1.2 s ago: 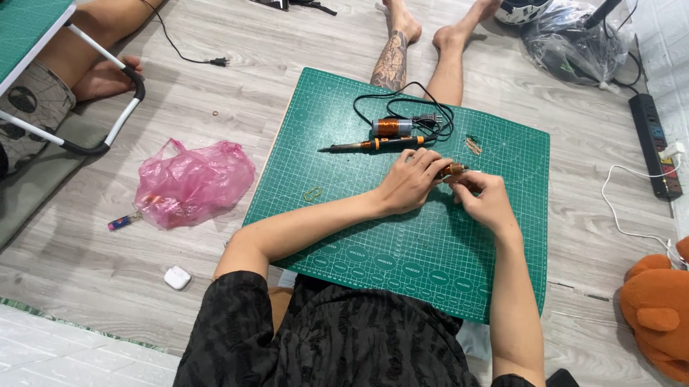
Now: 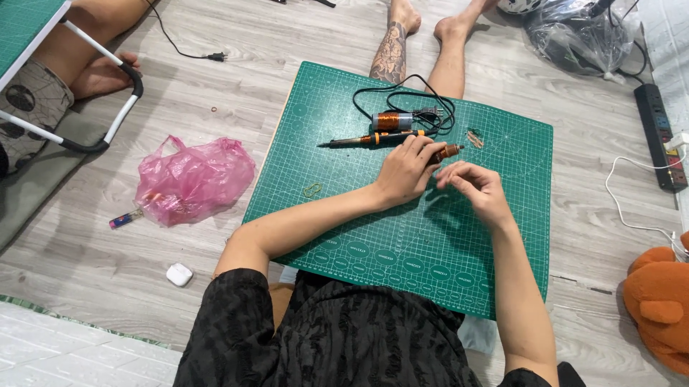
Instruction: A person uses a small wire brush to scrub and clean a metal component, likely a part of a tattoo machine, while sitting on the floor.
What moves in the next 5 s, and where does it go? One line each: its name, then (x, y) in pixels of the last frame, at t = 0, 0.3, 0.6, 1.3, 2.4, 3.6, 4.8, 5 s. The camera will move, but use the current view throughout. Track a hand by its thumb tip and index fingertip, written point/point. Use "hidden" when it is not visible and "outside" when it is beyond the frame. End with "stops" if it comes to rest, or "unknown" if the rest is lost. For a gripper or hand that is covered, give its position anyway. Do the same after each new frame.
brown pen-shaped tool with copper coil: (435, 157) (425, 148) (423, 145) (418, 162) (413, 165) (409, 163) (409, 157) (409, 157)
left hand: (438, 161)/(445, 140) (435, 152)/(436, 131) (433, 149)/(435, 131) (440, 152)/(434, 156) (434, 147)/(428, 158) (425, 138)/(427, 148) stops
right hand: (449, 177)/(446, 186) (452, 174)/(449, 179) (455, 168)/(450, 171) (448, 168)/(454, 167) (433, 170)/(446, 145) (422, 184)/(422, 185) (435, 173)/(445, 179) (437, 168)/(445, 172)

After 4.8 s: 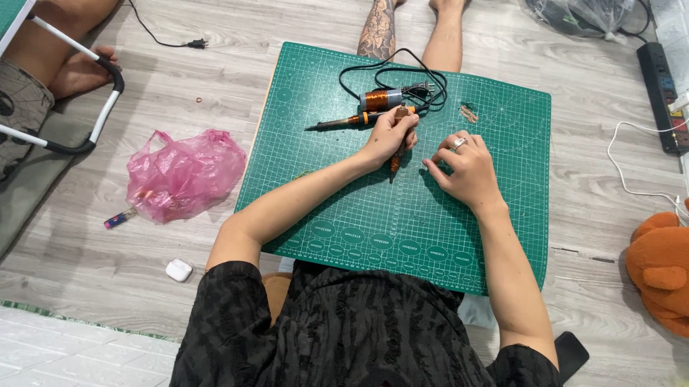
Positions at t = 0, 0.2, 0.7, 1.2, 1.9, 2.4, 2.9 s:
brown pen-shaped tool with copper coil: (399, 141) (400, 141) (408, 144) (418, 154) (424, 156) (426, 161) (430, 158)
left hand: (415, 114)/(414, 124) (417, 116)/(416, 126) (426, 140)/(428, 131) (436, 162)/(437, 125) (417, 163)/(427, 168) (415, 173)/(438, 168) (427, 165)/(444, 152)
right hand: (427, 156)/(437, 162) (429, 151)/(438, 155) (449, 142)/(449, 138) (457, 142)/(463, 140) (451, 147)/(457, 139) (451, 149)/(455, 140) (443, 146)/(445, 152)

